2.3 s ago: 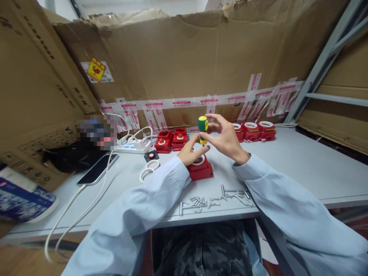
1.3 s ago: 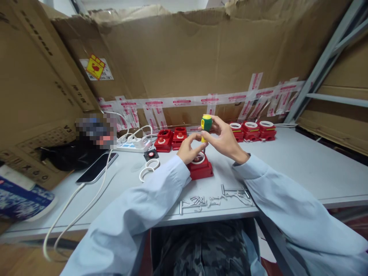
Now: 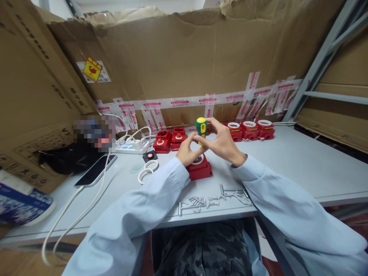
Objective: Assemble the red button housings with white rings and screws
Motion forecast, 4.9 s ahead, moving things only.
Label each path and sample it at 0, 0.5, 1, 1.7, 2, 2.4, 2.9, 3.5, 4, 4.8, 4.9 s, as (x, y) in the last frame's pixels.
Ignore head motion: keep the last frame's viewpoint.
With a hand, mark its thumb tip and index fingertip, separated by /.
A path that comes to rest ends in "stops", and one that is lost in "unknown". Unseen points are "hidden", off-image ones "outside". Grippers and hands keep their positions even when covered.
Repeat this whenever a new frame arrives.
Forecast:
green and yellow screwdriver: (201, 130) (204, 128) (210, 127) (234, 111) (222, 120) (219, 122) (207, 131) (212, 129) (211, 130) (206, 132) (201, 133)
white ring: (197, 159) (197, 159) (197, 159) (197, 159) (197, 159) (196, 157) (201, 154) stops
black square button with red center: hidden hidden hidden hidden (196, 159) (196, 159) (200, 154) stops
left hand: (207, 145)/(204, 140) (207, 144)/(205, 141) (207, 153)/(206, 145) (208, 162)/(203, 162) (205, 203)/(201, 198) (192, 172)/(195, 160) (196, 174)/(191, 150) (206, 208)/(206, 204) (206, 202)/(204, 201) (192, 175)/(189, 149) (196, 177)/(191, 151)
right hand: (197, 137)/(199, 122) (201, 134)/(200, 119) (203, 130)/(207, 123) (221, 113)/(229, 104) (212, 122)/(219, 113) (208, 126)/(217, 115) (198, 138)/(206, 125) (203, 135)/(211, 122) (202, 137)/(211, 124) (196, 139)/(204, 127) (191, 141)/(199, 130)

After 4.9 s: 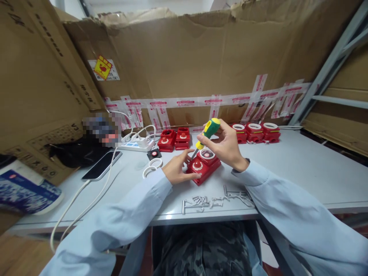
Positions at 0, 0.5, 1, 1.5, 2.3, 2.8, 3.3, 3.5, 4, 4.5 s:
green and yellow screwdriver: (208, 133) (200, 138) (192, 140) (192, 140) (191, 140) (189, 140) (191, 138) (193, 138) (189, 138) (192, 138)
red housing base plate: (206, 174) (205, 179) stops
left hand: (200, 177)/(196, 151) (203, 178)/(202, 158) (186, 139)/(189, 123) (195, 135)/(198, 122) (195, 136)/(196, 125) (196, 138)/(194, 127) (199, 139)/(195, 129) (201, 145)/(192, 134) (195, 141)/(189, 125) (193, 143)/(192, 126)
right hand: (198, 141)/(205, 130) (191, 146)/(200, 138) (184, 148)/(186, 132) (186, 152)/(185, 139) (189, 153)/(183, 149) (190, 155)/(184, 150) (189, 155)/(186, 151) (188, 156)/(189, 150) (188, 154)/(186, 147) (190, 149)/(186, 150)

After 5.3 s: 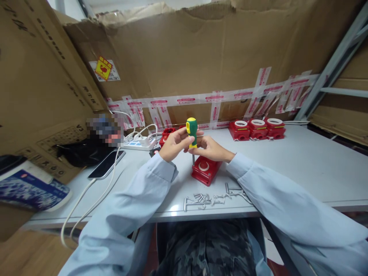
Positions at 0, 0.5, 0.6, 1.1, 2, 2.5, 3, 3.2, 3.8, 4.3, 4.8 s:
green and yellow screwdriver: (192, 135) (192, 134) (190, 135) (188, 134) (191, 135) (193, 131) (204, 125) (205, 127) (207, 126) (229, 130) (213, 146)
red housing base plate: (205, 179) (205, 179) (205, 179) (205, 179) (205, 179) (205, 179) (205, 179) (205, 179) (207, 179) (212, 174) (210, 176)
left hand: (198, 140)/(197, 131) (198, 142)/(192, 129) (199, 143)/(191, 127) (198, 142)/(196, 130) (198, 141)/(197, 134) (195, 163)/(191, 151) (192, 164)/(190, 164) (198, 188)/(200, 188) (204, 168)/(199, 166) (216, 180)/(210, 149) (207, 181)/(206, 155)
right hand: (188, 154)/(185, 149) (189, 153)/(189, 146) (189, 154)/(192, 146) (190, 150)/(190, 147) (189, 152)/(187, 148) (191, 144)/(189, 142) (197, 130)/(197, 132) (196, 130)/(196, 132) (199, 127)/(199, 126) (213, 127)/(219, 139) (201, 143)/(208, 150)

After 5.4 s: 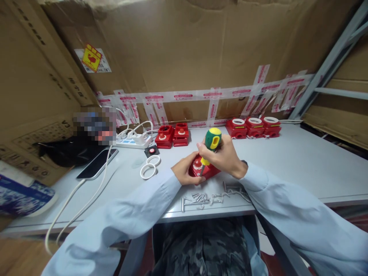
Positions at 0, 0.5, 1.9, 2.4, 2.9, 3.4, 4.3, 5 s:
green and yellow screwdriver: (210, 146) (208, 147) (197, 145) (203, 149) stops
red housing cover: (202, 166) (202, 167) (206, 164) (209, 161) stops
right hand: (198, 144)/(206, 151) (195, 145)/(207, 153) (185, 139)/(198, 138) (191, 137)/(206, 135) (194, 139)/(198, 135) (194, 149)/(190, 140) (191, 148)/(194, 137) (199, 150)/(189, 138)

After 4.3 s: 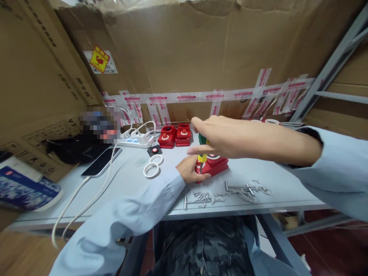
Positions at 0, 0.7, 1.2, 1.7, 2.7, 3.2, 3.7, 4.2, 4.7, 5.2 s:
green and yellow screwdriver: (202, 150) (204, 149) (195, 149) (202, 149) (203, 146) (202, 144) (204, 141) (229, 114) (250, 113) (244, 129)
white ring: (213, 157) (214, 158) (214, 157) (213, 156) (213, 158) (213, 156) (213, 155) (213, 153) (213, 153) (214, 149)
left hand: (210, 176)/(207, 160) (210, 177)/(208, 160) (210, 176)/(209, 161) (209, 176)/(208, 156) (209, 176)/(208, 159) (211, 178)/(209, 154) (202, 173)/(197, 171) (198, 190)/(200, 190) (209, 172)/(205, 148) (212, 169)/(204, 142)
right hand: (195, 148)/(198, 137) (203, 149)/(194, 138) (188, 154)/(190, 143) (197, 143)/(198, 141) (200, 149)/(195, 139) (200, 147)/(195, 136) (199, 144)/(191, 123) (218, 105)/(224, 84) (242, 104)/(243, 97) (226, 124)/(228, 125)

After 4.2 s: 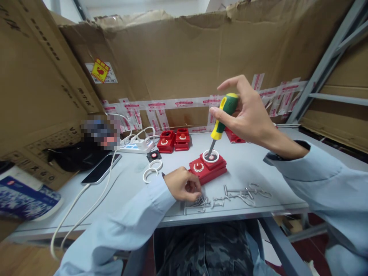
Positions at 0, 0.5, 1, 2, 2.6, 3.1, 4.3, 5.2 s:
green and yellow screwdriver: (223, 119) (243, 117) (240, 132) (250, 136) (250, 136) (249, 136) (234, 146) (238, 168)
red housing cover: (207, 164) (207, 164) (209, 162) (224, 122) (224, 124) (224, 125) (208, 140) (221, 154)
white ring: (211, 156) (211, 156) (212, 153) (225, 116) (224, 118) (223, 118) (201, 143) (209, 153)
black square button with red center: (211, 157) (211, 158) (211, 158) (211, 159) (212, 161) (152, 149) (153, 154) (153, 154)
left hand: (197, 194)/(200, 194) (207, 176)/(203, 152) (210, 172)/(202, 146) (217, 165)/(213, 154) (216, 159)/(214, 159) (158, 148)/(156, 149) (207, 155)/(205, 132) (214, 172)/(216, 140)
right hand: (212, 111)/(217, 91) (236, 109)/(236, 103) (223, 128)/(224, 129) (237, 114)/(241, 122) (236, 116)/(241, 123) (235, 116)/(238, 124) (214, 140)/(220, 146) (235, 151)/(208, 141)

